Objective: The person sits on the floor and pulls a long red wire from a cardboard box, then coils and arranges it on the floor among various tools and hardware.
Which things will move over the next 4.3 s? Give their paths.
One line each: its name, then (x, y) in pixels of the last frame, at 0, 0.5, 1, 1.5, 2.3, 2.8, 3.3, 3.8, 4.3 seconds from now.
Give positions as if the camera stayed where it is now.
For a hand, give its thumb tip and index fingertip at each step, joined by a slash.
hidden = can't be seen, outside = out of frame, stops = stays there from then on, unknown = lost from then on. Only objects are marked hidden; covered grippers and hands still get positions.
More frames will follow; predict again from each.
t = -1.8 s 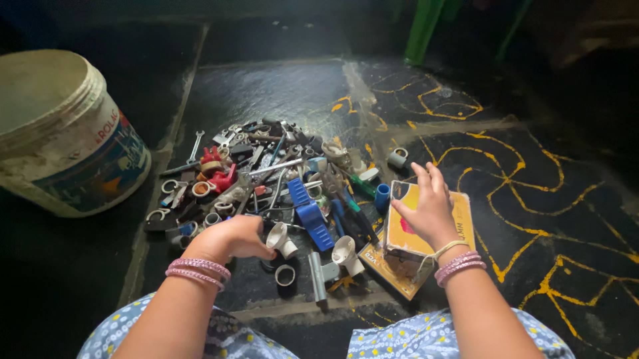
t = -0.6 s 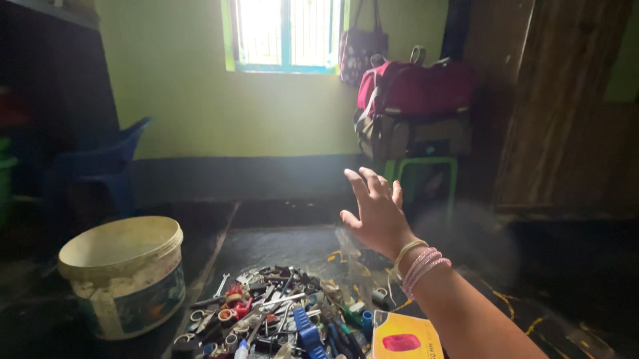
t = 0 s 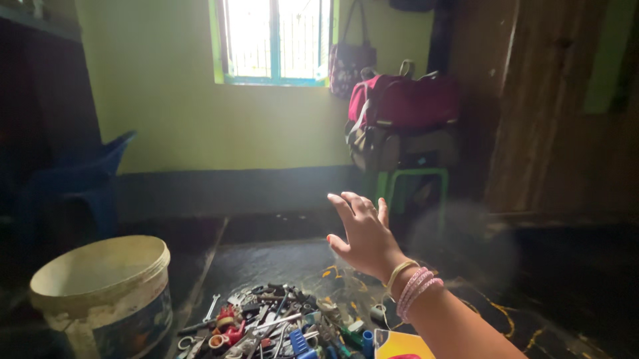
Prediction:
white plastic bulb holder: (388, 320) (388, 320) (388, 320) (388, 320) (388, 320) (388, 320) (388, 320) (388, 320) (379, 310)
left hand: outside outside (273, 323)/(257, 310) (240, 302)/(218, 284) (255, 358)/(241, 348) (272, 350)/(268, 344) (287, 328)/(282, 313) (289, 332)/(284, 311) (297, 330)/(286, 311)
right hand: (331, 239)/(334, 197) (323, 240)/(327, 198) (346, 238)/(356, 202) (367, 249)/(377, 224) (438, 290)/(453, 260) (436, 289)/(450, 262) (445, 289)/(457, 262) (419, 325)/(424, 297) (375, 321)/(386, 298)

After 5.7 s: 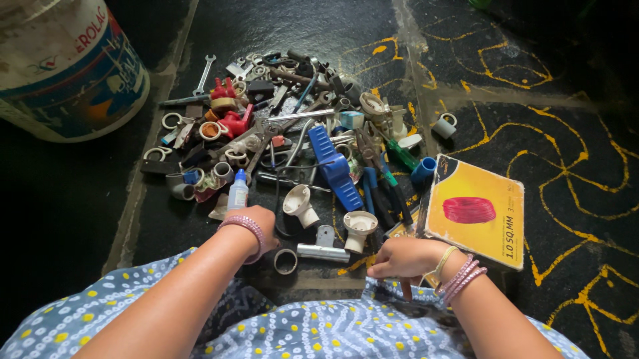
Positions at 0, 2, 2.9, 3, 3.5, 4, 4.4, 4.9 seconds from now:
yellow and black V-Guard cardboard box: (473, 211) (473, 211) (473, 211) (473, 211) (473, 211) (469, 210) (475, 196) (456, 175)
left hand: (278, 245)/(262, 232) (103, 166)/(23, 106) (257, 229)/(244, 164) (257, 231)/(244, 167) (257, 234)/(241, 176) (256, 233)/(236, 179) (257, 233)/(238, 181) (260, 235)/(241, 186)
right hand: (371, 273)/(381, 279) (480, 192)/(487, 182) (484, 211)/(529, 202) (483, 215)/(533, 208) (467, 232)/(502, 231) (467, 230)/(485, 235) (488, 208)/(497, 220) (480, 179)/(506, 173)

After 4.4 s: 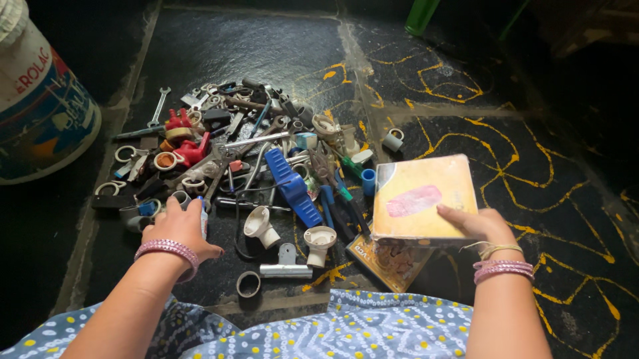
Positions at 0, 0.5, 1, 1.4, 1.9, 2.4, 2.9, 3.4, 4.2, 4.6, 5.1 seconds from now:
yellow and black V-Guard cardboard box: (423, 200) (404, 183) (356, 178) (349, 204) (349, 202) (351, 205) (351, 205) (350, 204) (356, 181) (315, 190) (314, 188)
left hand: (220, 258)/(198, 206) (223, 259)/(201, 212) (226, 258)/(205, 214) (227, 258)/(205, 218) (228, 259)/(204, 218) (228, 257)/(203, 219) (228, 257)/(202, 220) (227, 258)/(203, 221) (235, 250)/(207, 214) (268, 233)/(236, 196) (266, 230)/(234, 198)
right hand: (440, 211)/(449, 221) (427, 185)/(450, 177) (350, 215)/(375, 177) (310, 257)/(322, 222) (310, 266)/(322, 224) (423, 182)/(451, 162) (425, 193)/(461, 163) (308, 248)/(339, 191) (324, 245)/(333, 197) (303, 264)/(280, 225) (298, 270)/(277, 226)

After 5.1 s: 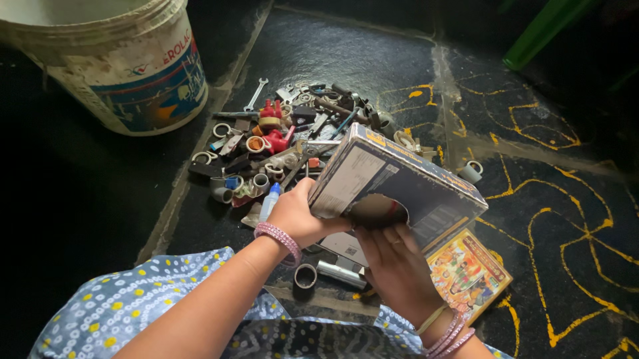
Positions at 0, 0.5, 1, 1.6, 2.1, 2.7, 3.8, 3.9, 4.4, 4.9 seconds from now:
yellow and black V-Guard cardboard box: (395, 199) (404, 189) (406, 192) (412, 194) (391, 190) (377, 190) (382, 217) (383, 217) (380, 215) (374, 205)
left hand: (349, 227)/(322, 191) (355, 236)/(348, 206) (355, 243)/(348, 213) (360, 233)/(357, 185) (336, 214)/(328, 170) (330, 202)/(324, 164) (359, 222)/(346, 176) (361, 222)/(346, 176) (357, 205)/(342, 176) (341, 204)/(318, 163)
right hand: (366, 273)/(359, 226) (384, 254)/(392, 212) (381, 255)/(389, 215) (397, 244)/(386, 222) (403, 224)/(430, 226) (424, 234)/(447, 205) (386, 240)/(409, 206) (387, 240)/(410, 205) (397, 232)/(411, 205) (402, 230)/(426, 192)

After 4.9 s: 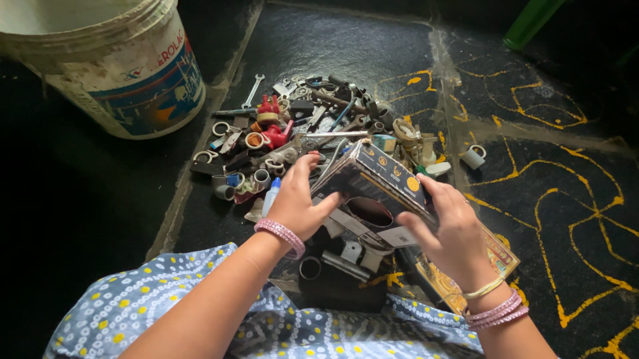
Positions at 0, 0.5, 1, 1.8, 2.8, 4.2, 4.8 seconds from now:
yellow and black V-Guard cardboard box: (373, 194) (385, 172) (374, 190) (357, 202) (351, 208) (379, 242) (377, 214)
left hand: (340, 195)/(315, 155) (343, 210)/(309, 168) (345, 212)/(321, 180) (331, 195)/(315, 198) (326, 211)/(287, 192) (347, 221)/(314, 201) (351, 233)/(344, 214)
right hand: (402, 217)/(423, 177) (433, 197)/(446, 177) (418, 200)/(410, 204) (404, 214)/(386, 224) (390, 228)/(400, 193) (364, 236)/(359, 225) (426, 202)/(417, 188)

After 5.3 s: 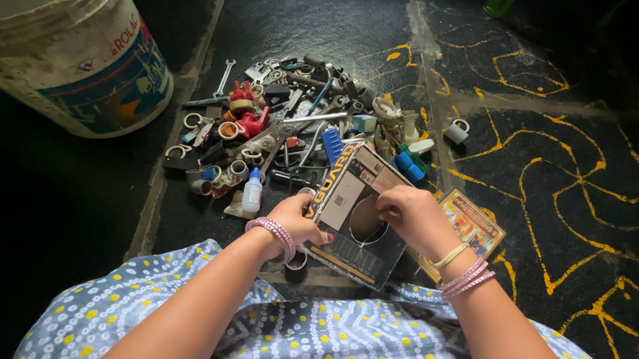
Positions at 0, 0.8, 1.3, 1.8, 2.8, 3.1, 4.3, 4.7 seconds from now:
yellow and black V-Guard cardboard box: (359, 215) (369, 220) (366, 221) (365, 230) (363, 226) (362, 226) (359, 229) (358, 232)
flat silver wrench: hidden hidden hidden hidden hidden hidden (371, 212) (395, 183)
left hand: (329, 241)/(322, 217) (329, 242)/(320, 216) (327, 243)/(312, 223) (323, 249)/(311, 229) (320, 238)/(307, 222) (319, 239)/(305, 221) stops
right hand: (384, 215)/(381, 207) (372, 233)/(371, 233) (368, 239)/(367, 232) (371, 246)/(362, 234) (348, 245)/(350, 226) (351, 244)/(351, 225) (373, 213)/(369, 199) (421, 167)/(422, 165)

